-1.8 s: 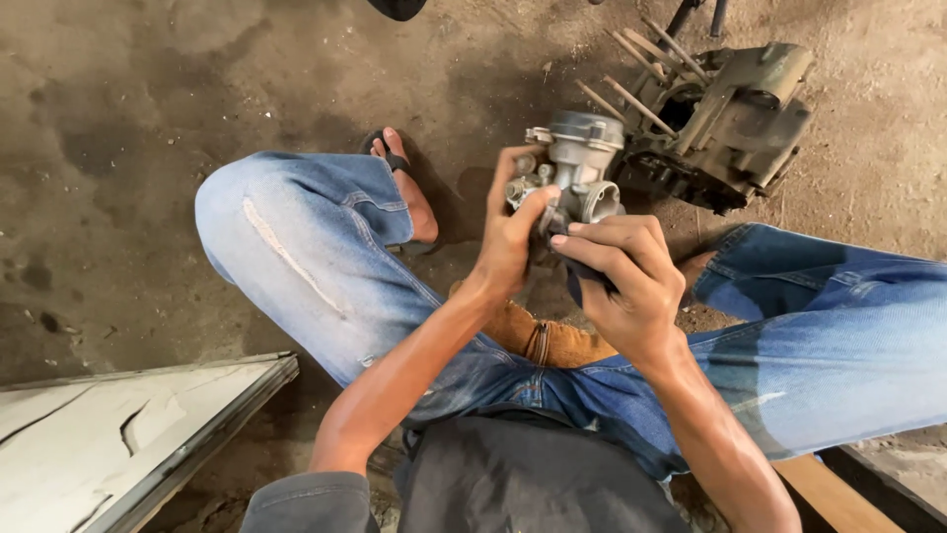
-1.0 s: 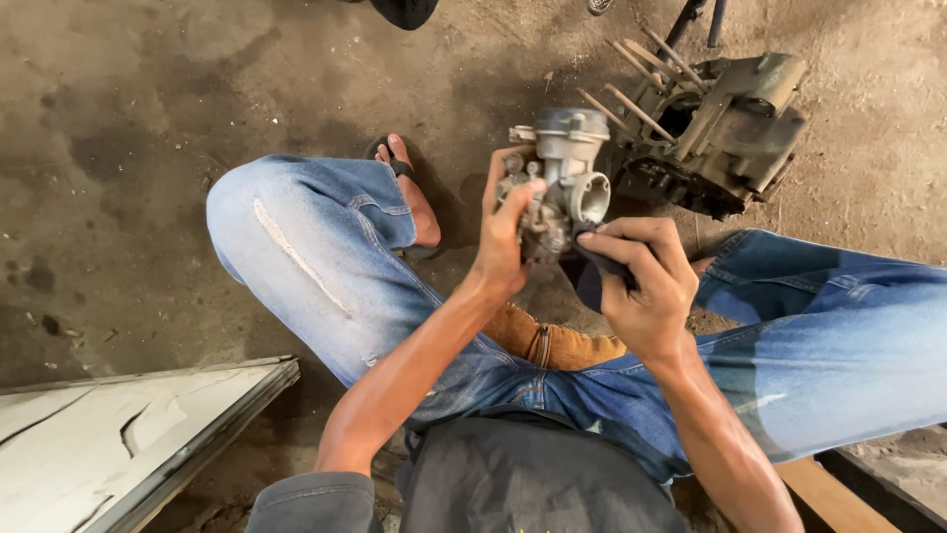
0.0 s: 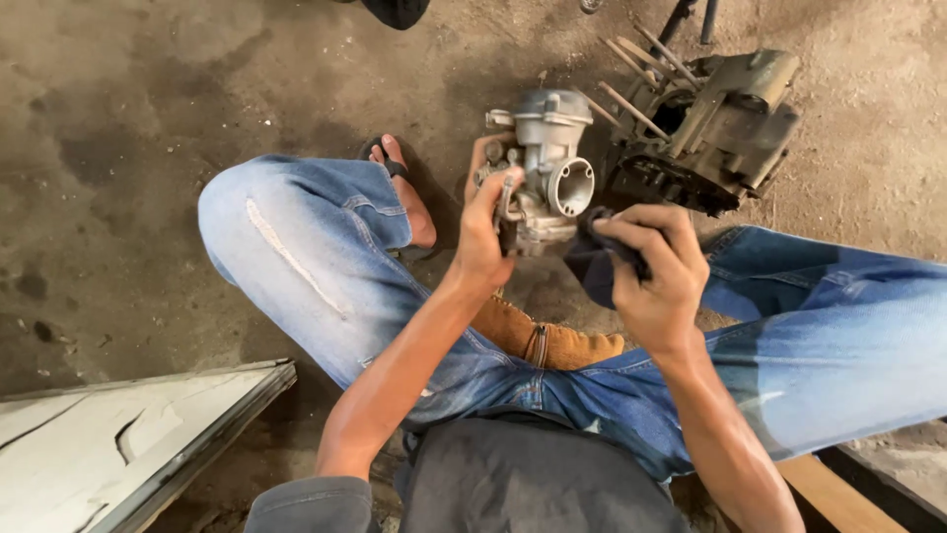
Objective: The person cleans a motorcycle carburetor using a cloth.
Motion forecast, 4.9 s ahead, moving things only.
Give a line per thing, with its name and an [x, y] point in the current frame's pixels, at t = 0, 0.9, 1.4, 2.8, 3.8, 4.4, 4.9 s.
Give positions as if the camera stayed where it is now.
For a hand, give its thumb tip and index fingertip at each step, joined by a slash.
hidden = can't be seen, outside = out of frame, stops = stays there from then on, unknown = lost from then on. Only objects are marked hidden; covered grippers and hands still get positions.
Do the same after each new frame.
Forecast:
silver motorcycle carburetor: [547, 173] [550, 163] [542, 163] [571, 170] [566, 173] [570, 172] [575, 170]
dark gray cloth: [596, 261] [599, 252] [603, 253] [589, 269] [585, 267] [592, 265] [651, 250]
left hand: [514, 172]/[521, 140] [515, 156]/[525, 147] [510, 173]/[520, 138] [554, 193]/[558, 144] [538, 171]/[544, 153] [545, 168]/[559, 153] [521, 158]/[568, 162]
right hand: [612, 246]/[607, 224] [618, 227]/[623, 205] [630, 228]/[641, 209] [602, 246]/[592, 218] [589, 246]/[571, 218] [604, 231]/[609, 215] [654, 226]/[676, 216]

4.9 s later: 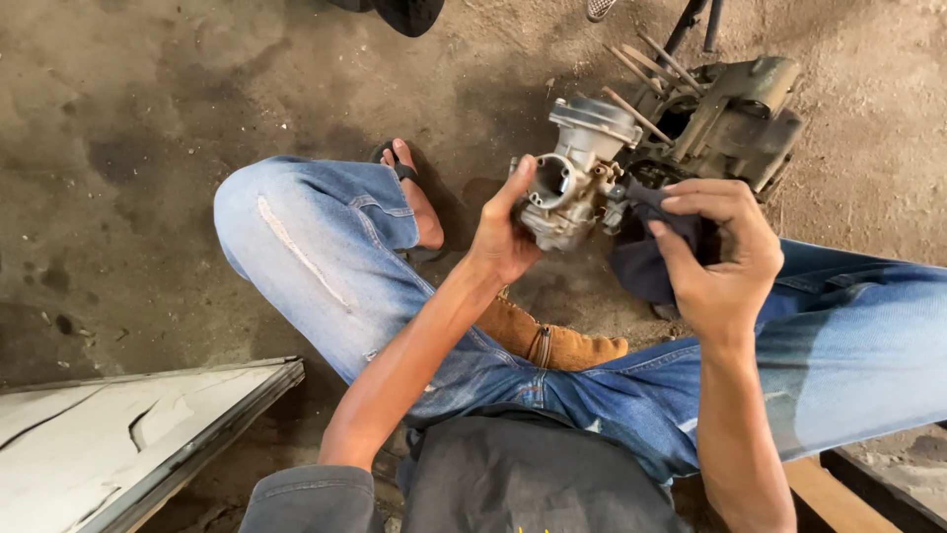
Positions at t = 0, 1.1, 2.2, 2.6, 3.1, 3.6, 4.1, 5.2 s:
silver motorcycle carburetor: [577, 172] [578, 177] [572, 170] [570, 170] [560, 169] [544, 162] [542, 156] [528, 136]
dark gray cloth: [651, 249] [616, 230] [620, 215] [642, 258] [609, 198] [586, 244] [588, 209] [571, 173]
left hand: [523, 160]/[571, 164] [564, 187]/[554, 148] [556, 182]/[551, 144] [553, 182]/[550, 144] [541, 173]/[542, 147] [538, 183]/[522, 142] [534, 180]/[516, 135] [517, 159]/[522, 143]
right hand: [654, 225]/[675, 214] [603, 233]/[608, 218] [617, 232]/[640, 205] [641, 235]/[656, 205] [582, 218]/[594, 190] [569, 249]/[587, 172] [551, 234]/[582, 197] [545, 218]/[563, 191]

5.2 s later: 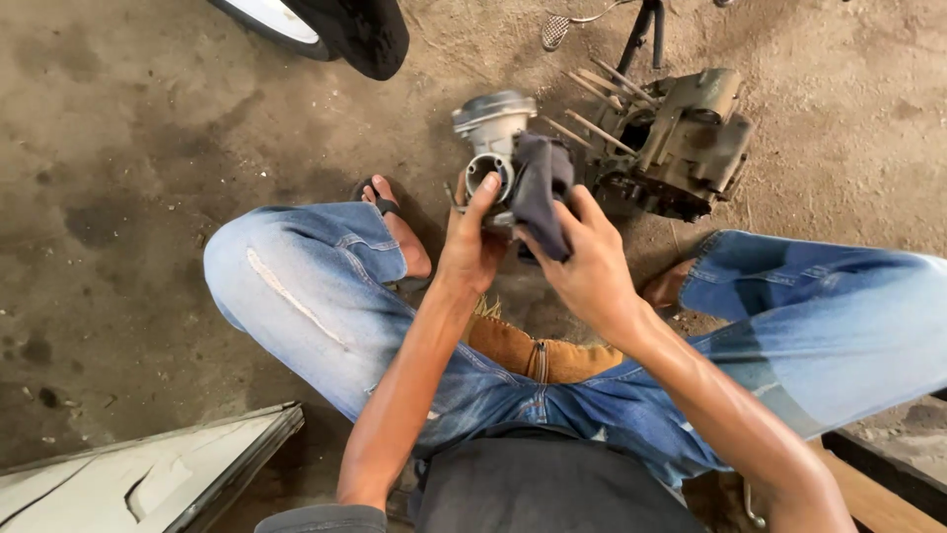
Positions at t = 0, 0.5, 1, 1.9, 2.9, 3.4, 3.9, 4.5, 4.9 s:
silver motorcycle carburetor: [499, 158] [492, 160] [516, 172] [509, 176] [502, 176] [493, 169] [490, 155] [497, 157] [492, 163]
dark gray cloth: [542, 190] [532, 187] [623, 187] [541, 205] [556, 175] [541, 190] [526, 201] [539, 210] [538, 229]
left hand: [491, 181]/[494, 165] [493, 176]/[480, 165] [510, 185]/[504, 167] [494, 182]/[499, 185] [487, 185]/[486, 181] [475, 176]/[484, 171] [470, 166]/[500, 160] [480, 173]/[485, 171] [475, 174]/[480, 167]
right hand: [523, 234]/[537, 207] [521, 219]/[530, 193] [628, 152]/[627, 136] [560, 257]/[532, 218] [537, 233]/[536, 206] [569, 212]/[566, 196] [533, 231]/[533, 200] [523, 230]/[533, 218] [547, 227]/[563, 213]

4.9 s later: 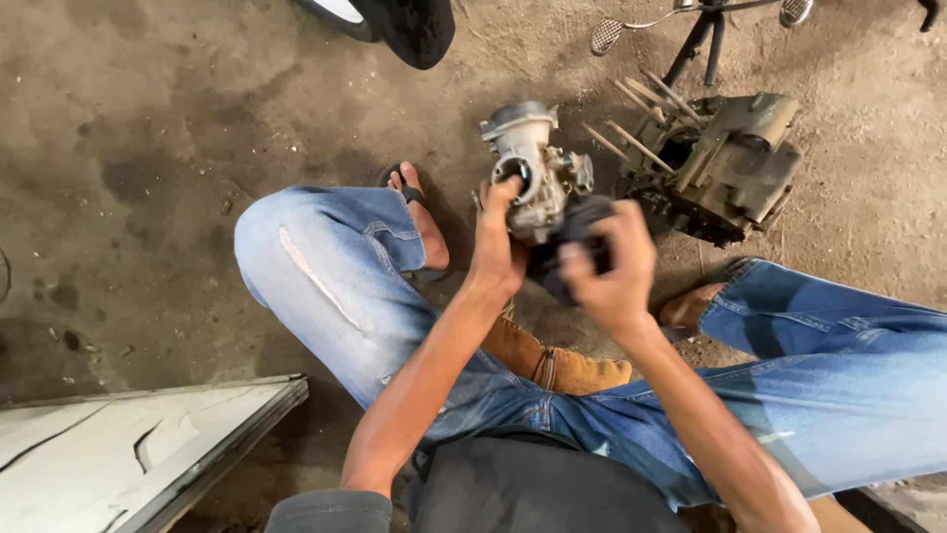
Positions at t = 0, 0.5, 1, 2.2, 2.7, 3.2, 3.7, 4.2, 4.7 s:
silver motorcycle carburetor: [530, 169] [530, 166] [529, 167] [535, 167] [526, 171] [598, 177] [590, 223] [587, 212] [557, 193]
dark gray cloth: [570, 244] [575, 222] [586, 260] [579, 225] [599, 218] [613, 248] [639, 187] [676, 223] [640, 186]
left hand: [512, 179]/[516, 171] [512, 180]/[524, 172] [512, 170]/[527, 159] [538, 180]/[516, 162] [524, 178]/[511, 162] [575, 231]/[551, 180] [581, 234]/[567, 167] [560, 222]/[547, 199] [537, 203]/[524, 189]
right hand: [579, 243]/[598, 231] [552, 244]/[566, 228] [605, 231]/[612, 237] [576, 245]/[581, 231] [620, 220]/[618, 197] [686, 184]/[665, 157] [668, 184]/[659, 194] [749, 158]/[728, 172] [610, 217]/[622, 186]

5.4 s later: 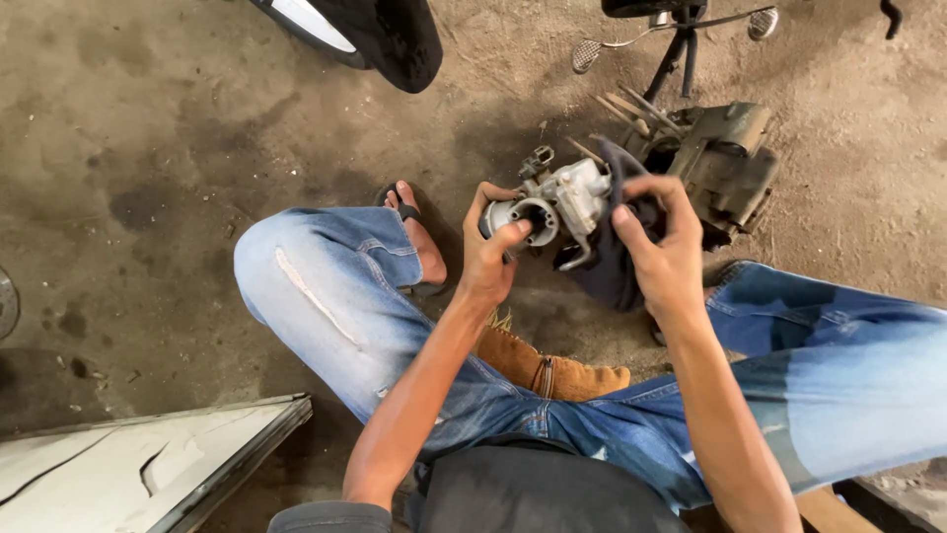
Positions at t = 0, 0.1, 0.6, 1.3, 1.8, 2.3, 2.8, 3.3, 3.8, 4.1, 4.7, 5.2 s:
silver motorcycle carburetor: [547, 209] [550, 222] [555, 228] [562, 238] [563, 230] [565, 235] [566, 231] [555, 229] [545, 222] [552, 228] [541, 216] [544, 216]
dark gray cloth: [613, 237] [615, 244] [620, 253] [617, 254] [635, 234] [613, 262] [632, 234] [609, 243] [625, 252] [607, 256] [603, 265] [622, 261]
left hand: [522, 224]/[511, 201] [528, 233]/[517, 207] [532, 234]/[531, 216] [541, 241]/[534, 216] [542, 237]/[534, 210] [550, 242]/[538, 216] [549, 241]/[531, 212] [541, 237]/[523, 215] [526, 231]/[510, 211] [529, 233]/[518, 214] [518, 222]/[509, 206] [520, 222]/[512, 205]
right hand: [616, 213]/[628, 195] [615, 210]/[627, 165] [605, 235]/[595, 189] [625, 217]/[623, 200] [626, 241]/[661, 163] [614, 218]/[612, 192] [657, 190]/[645, 212] [617, 205]/[611, 198] [681, 179]/[631, 195] [620, 207]/[606, 197] [602, 220]/[592, 201] [624, 223]/[629, 198]

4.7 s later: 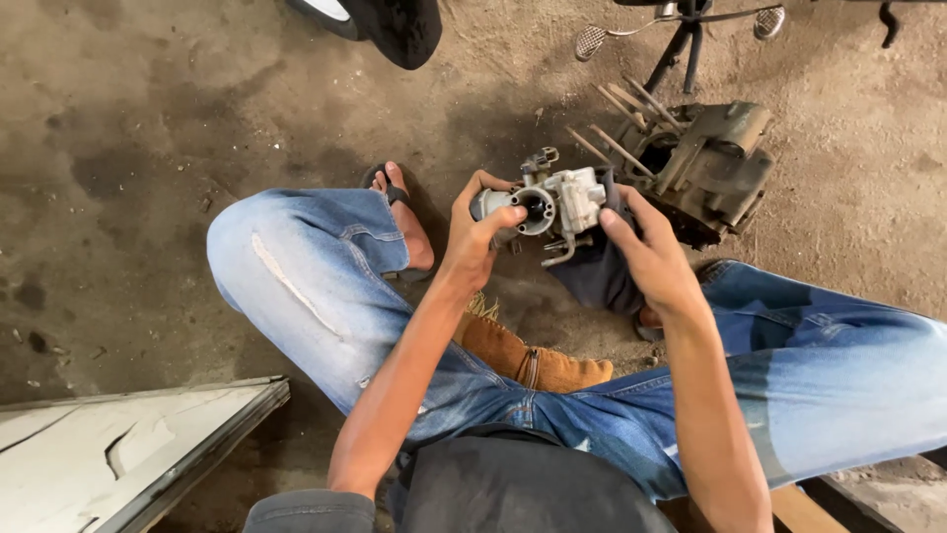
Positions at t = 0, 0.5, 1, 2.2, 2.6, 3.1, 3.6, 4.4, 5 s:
dark gray cloth: [601, 259] [622, 256] [623, 268] [638, 252] [611, 266] [616, 238] [639, 230] [623, 232] [636, 255]
right hand: [603, 214]/[593, 194] [626, 218]/[632, 193] [616, 239]/[627, 211] [642, 216]/[652, 200] [611, 218]/[628, 218] [625, 209]/[645, 208] [671, 189]/[673, 187] [604, 227]/[612, 198] [636, 226]/[647, 210]

